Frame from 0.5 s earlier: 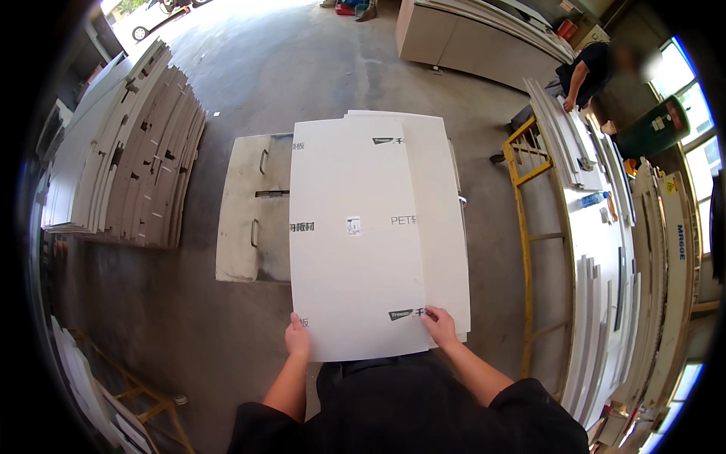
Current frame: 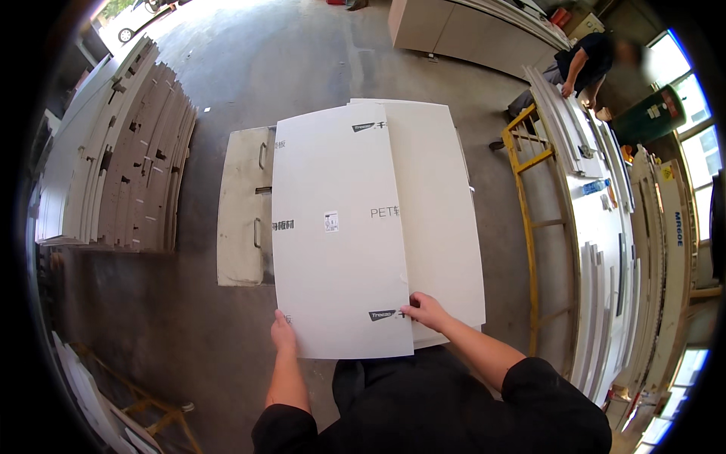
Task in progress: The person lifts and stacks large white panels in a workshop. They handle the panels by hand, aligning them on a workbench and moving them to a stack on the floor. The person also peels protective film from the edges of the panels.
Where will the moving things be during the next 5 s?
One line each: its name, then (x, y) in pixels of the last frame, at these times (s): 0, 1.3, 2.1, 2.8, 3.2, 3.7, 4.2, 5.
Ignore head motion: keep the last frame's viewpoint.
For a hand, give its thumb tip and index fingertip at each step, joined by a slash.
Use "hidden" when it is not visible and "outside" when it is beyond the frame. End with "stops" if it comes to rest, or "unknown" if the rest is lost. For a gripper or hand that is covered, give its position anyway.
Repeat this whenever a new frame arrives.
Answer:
white panel with printed protective film: (339, 230) (281, 231) (283, 235) stops
plain white panels with hinge holes: (437, 218) (414, 221) (432, 234) (437, 236) (443, 238) (451, 240) (446, 243) (350, 250)
left hand: (277, 310)/(286, 317) (341, 347)/(344, 341) (344, 351)/(353, 342) (397, 335)/(386, 335) (398, 322)/(389, 322) (408, 293)/(398, 296) (400, 302)/(390, 305) (292, 296)/(288, 300)
right hand: (402, 308)/(408, 306) (460, 291)/(453, 295) (488, 304)/(482, 304) (490, 287)/(483, 288) (493, 293)/(486, 293) (498, 300)/(492, 300) (500, 310)/(490, 307) (418, 309)/(412, 306)

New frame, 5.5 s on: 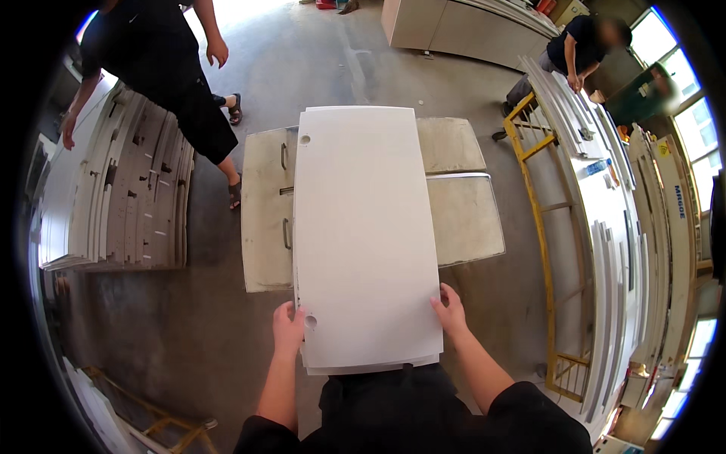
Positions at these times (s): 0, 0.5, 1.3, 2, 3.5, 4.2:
plain white panels with hinge holes: (366, 233) (366, 242) (367, 260) (365, 247) (364, 216) (364, 215)
left hand: (301, 310)/(289, 303) (310, 314)/(307, 311) (309, 340)/(308, 325) (310, 314)/(308, 314) (315, 252)/(302, 238) (309, 238)/(299, 227)
right hand: (433, 300)/(444, 287) (430, 304)/(424, 306) (430, 330)/(439, 317) (427, 297)/(435, 284) (418, 192)/(423, 181) (418, 182)/(425, 173)

